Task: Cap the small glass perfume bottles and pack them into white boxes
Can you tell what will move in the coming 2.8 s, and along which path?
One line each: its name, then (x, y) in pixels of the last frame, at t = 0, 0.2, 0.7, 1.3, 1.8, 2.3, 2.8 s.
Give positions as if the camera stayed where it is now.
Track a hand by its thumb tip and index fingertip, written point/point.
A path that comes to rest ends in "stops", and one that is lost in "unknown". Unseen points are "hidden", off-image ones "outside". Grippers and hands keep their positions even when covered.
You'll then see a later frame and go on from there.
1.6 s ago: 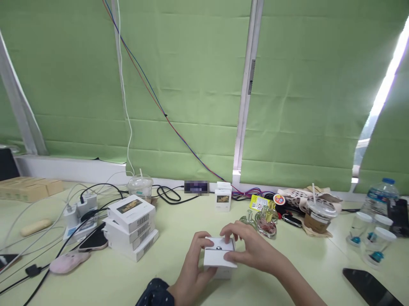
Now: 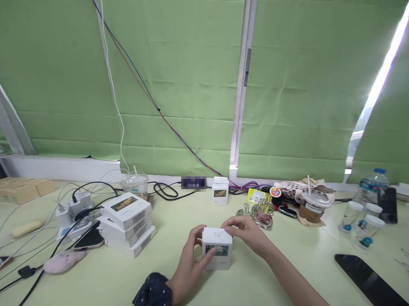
white perfume box with dark green flower picture: (217, 250) (217, 249) (216, 251) (216, 228) (219, 201) (220, 197) (220, 195)
yellowish glass perfume bottle with gold cap: (257, 211) (257, 211) (257, 211) hidden hidden hidden (263, 204)
left hand: (211, 247)/(206, 229) (212, 246)/(206, 231) (211, 250)/(211, 235) (212, 231)/(211, 215) (220, 204)/(217, 193) (221, 202)/(221, 190) (221, 199)/(221, 187)
right hand: (224, 229)/(222, 234) (224, 228)/(223, 232) (223, 230)/(222, 232) (246, 205)/(243, 205) (260, 195)/(257, 197) (259, 195)/(257, 197) (265, 194)/(261, 196)

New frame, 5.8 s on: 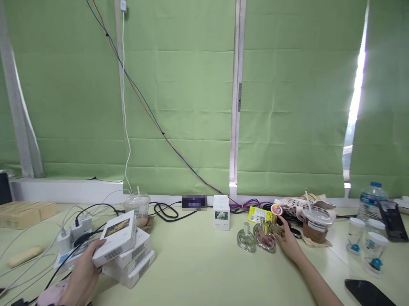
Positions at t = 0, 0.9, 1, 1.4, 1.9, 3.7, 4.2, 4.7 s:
white perfume box with yellow flower picture: (116, 237) (137, 239) (139, 240) (151, 241) (204, 276) (209, 270) (217, 274) (216, 274)
yellowish glass perfume bottle with gold cap: (275, 229) (274, 230) (274, 230) (274, 229) (275, 229) (277, 205) (211, 238) (215, 241)
right hand: (276, 232)/(278, 215) (276, 233)/(276, 216) (276, 233)/(276, 216) (277, 232)/(277, 216) (277, 232)/(277, 216) (278, 207)/(285, 192) (217, 245)/(224, 213) (225, 248)/(219, 221)

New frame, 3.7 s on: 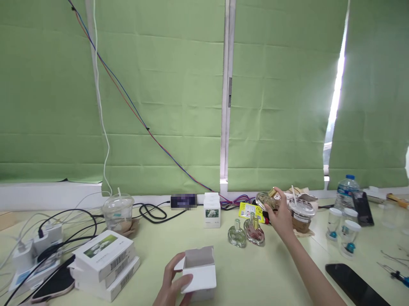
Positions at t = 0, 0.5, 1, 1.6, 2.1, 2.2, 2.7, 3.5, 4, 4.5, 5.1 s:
white perfume box with yellow flower picture: (199, 274) (208, 277) (206, 278) (208, 274) stops
yellowish glass perfume bottle with gold cap: (267, 201) (201, 241) (206, 244) (207, 248) (206, 250) (206, 252) (207, 255) (207, 257) hidden hidden hidden
left hand: (186, 287)/(192, 277) (194, 284)/(203, 274) (194, 278)/(194, 263) (214, 271)/(213, 258) (212, 271)/(211, 258) (212, 271)/(210, 257) (212, 270)/(211, 261) (212, 272)/(210, 262) (211, 273)/(211, 259) (206, 270)/(189, 252) (204, 270)/(202, 258)
right hand: (267, 204)/(274, 189) (208, 249)/(215, 214) (216, 250)/(210, 222) (220, 258)/(206, 232) (217, 261)/(205, 236) (217, 261)/(205, 238) (215, 261)/(205, 245) (211, 260)/(204, 258) (211, 262)/(204, 262) (216, 263)/(210, 249) (215, 256)/(209, 257)

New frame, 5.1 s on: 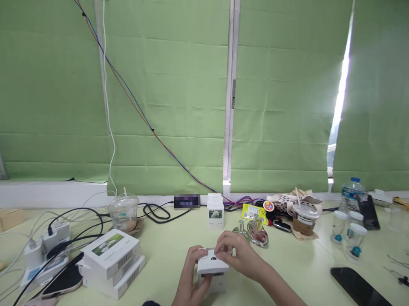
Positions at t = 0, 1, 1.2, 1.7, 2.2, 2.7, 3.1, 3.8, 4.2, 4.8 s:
white perfume box with yellow flower picture: (213, 271) (212, 271) (212, 271) (213, 269) (213, 268) (212, 269) (213, 270) (213, 270) (212, 262) (215, 226)
left hand: (209, 270)/(208, 257) (205, 265)/(208, 258) (206, 263)/(208, 257) (205, 263)/(205, 257) (205, 261)/(201, 258) (204, 260)/(199, 249) (210, 266)/(206, 251) (214, 273)/(209, 251) (212, 266)/(207, 247) (213, 229)/(211, 215)
right hand: (220, 256)/(215, 257) (220, 272)/(217, 253) (221, 272)/(217, 255) (218, 241)/(215, 249) (217, 242)/(215, 249) (217, 243)/(217, 249) stops

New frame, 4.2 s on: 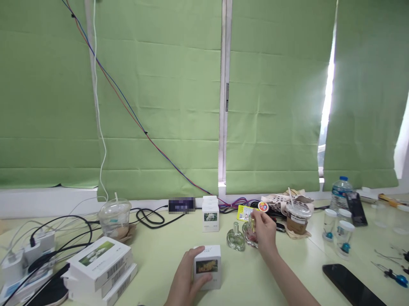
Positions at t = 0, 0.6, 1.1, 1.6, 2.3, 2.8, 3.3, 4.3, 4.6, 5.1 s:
white perfume box with yellow flower picture: (207, 267) (211, 229) (211, 222) (210, 225) stops
white perfume box with light green flower picture: (100, 259) (100, 259) (100, 259) (100, 259) (100, 262) (110, 260) (122, 258) (216, 266) (215, 264) (213, 261)
left hand: (207, 271)/(203, 251) (208, 233)/(207, 218) (208, 226)/(207, 212) (197, 251)/(203, 230) (102, 258)/(60, 270) unknown

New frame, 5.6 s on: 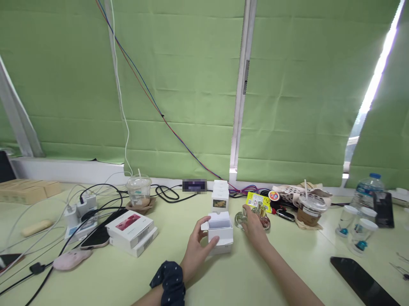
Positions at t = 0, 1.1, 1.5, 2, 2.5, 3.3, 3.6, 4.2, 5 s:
white perfume box with light green flower picture: (220, 234) (221, 241) stops
pale green glass perfume bottle with silver cap: (242, 220) (221, 219) (220, 225) (220, 226) (220, 227) (220, 230) (220, 230) (220, 232) hidden
left hand: (216, 235)/(211, 219) (218, 243)/(211, 220) (223, 244)/(221, 230) (223, 243)/(222, 233) (223, 243)/(222, 230) (223, 244)/(222, 228) (223, 243)/(222, 228) (224, 243)/(223, 227) (222, 245)/(218, 229)
right hand: (246, 224)/(242, 208) (228, 221)/(227, 204) (225, 227)/(222, 209) (225, 231)/(220, 214) (223, 231)/(220, 217) (222, 239)/(219, 224) (222, 240)/(219, 226) (223, 240)/(219, 230) (224, 240)/(224, 230)

